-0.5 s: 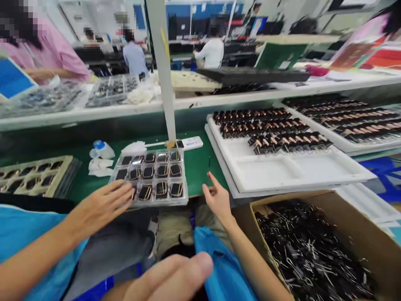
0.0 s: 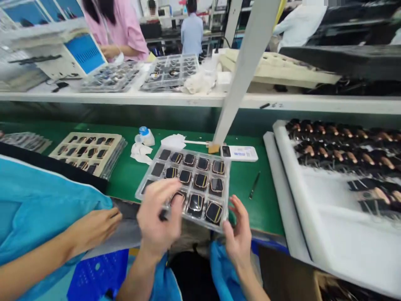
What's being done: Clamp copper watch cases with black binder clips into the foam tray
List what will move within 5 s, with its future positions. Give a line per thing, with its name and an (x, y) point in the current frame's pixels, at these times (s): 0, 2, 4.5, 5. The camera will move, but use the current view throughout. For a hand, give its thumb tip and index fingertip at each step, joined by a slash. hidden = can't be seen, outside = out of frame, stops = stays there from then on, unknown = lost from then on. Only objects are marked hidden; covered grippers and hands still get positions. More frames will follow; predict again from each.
black tweezers: (254, 185) (243, 188) hidden hidden
left hand: (180, 202)/(179, 189) (135, 175)/(148, 172) unknown
right hand: (226, 216)/(233, 199) (247, 194)/(245, 191) (188, 90)/(185, 92) (186, 80)/(184, 73)

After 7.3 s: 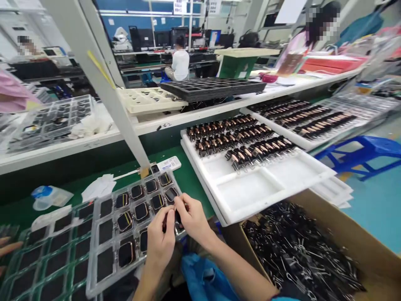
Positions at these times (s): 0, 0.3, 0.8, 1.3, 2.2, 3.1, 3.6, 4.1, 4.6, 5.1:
copper watch case with black screen: (172, 219) (174, 215) (182, 219) stops
copper watch case with black screen: (165, 179) (165, 179) (165, 179) (165, 179) (165, 179) (165, 179) (152, 177) (158, 180) (165, 183) (165, 183)
copper watch case with black screen: (157, 202) (157, 202) (157, 202) (157, 202) (157, 202) (157, 202) (157, 202) (157, 202) (148, 203) (155, 207)
left hand: (173, 212)/(177, 210) (179, 214)/(173, 205) (180, 224)/(180, 211) (171, 197)/(169, 196) (163, 182)/(164, 179) (151, 185)/(152, 184) (154, 182)/(150, 182) (156, 203)/(157, 200) (157, 204)/(155, 200) (155, 218)/(156, 214)
right hand: (177, 197)/(179, 210) (172, 200)/(176, 207) (194, 177)/(197, 195) (172, 175)/(179, 187) (171, 161)/(175, 173) (165, 155)/(170, 170) (152, 170)/(157, 181) (158, 178)/(166, 191) (154, 196)/(159, 204) (166, 181)/(174, 193)

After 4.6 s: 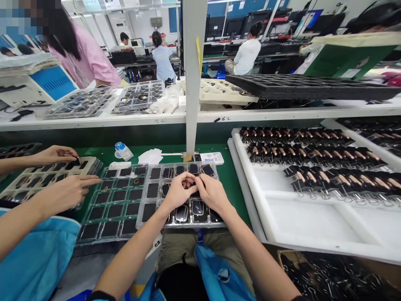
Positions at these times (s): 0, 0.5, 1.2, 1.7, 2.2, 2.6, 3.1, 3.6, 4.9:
copper watch case with black screen: (190, 181) (196, 188) stops
copper watch case with black screen: (198, 208) (198, 208) (200, 211) (201, 213) (194, 213) (188, 214) (181, 215) stops
copper watch case with black screen: (182, 213) hidden hidden hidden (183, 213) (187, 211) (165, 215) stops
copper watch case with black screen: (193, 169) (193, 169) (193, 169) (193, 169) (193, 169) (193, 169) (193, 169) (193, 169) (181, 170)
left hand: (199, 185)/(197, 181) (194, 196)/(196, 193) (199, 214)/(201, 207) (201, 212)/(200, 207) (180, 213)/(181, 209) (183, 209)/(181, 208) (180, 189)/(179, 185) (182, 186)/(179, 184) (181, 175)/(179, 171)
right hand: (198, 177)/(199, 186) (217, 167)/(219, 182) (208, 193)/(210, 207) (217, 183)/(217, 200) (185, 198)/(193, 208) (194, 186)/(196, 202) (186, 167)/(190, 180) (183, 176)/(187, 187) (182, 156)/(186, 167)

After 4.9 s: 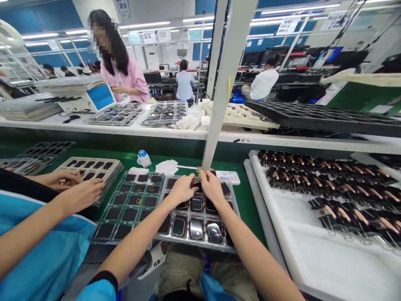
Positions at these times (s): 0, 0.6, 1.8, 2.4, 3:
copper watch case with black screen: (198, 184) (200, 180) hidden (209, 187) hidden
left hand: (197, 189)/(196, 185) (199, 184)/(195, 182) (184, 184)/(183, 182) (181, 201)/(182, 199) (180, 203)/(183, 197)
right hand: (202, 171)/(204, 182) (210, 169)/(209, 181) (200, 160)/(199, 175) (181, 185)/(187, 196) (195, 170)/(194, 187)

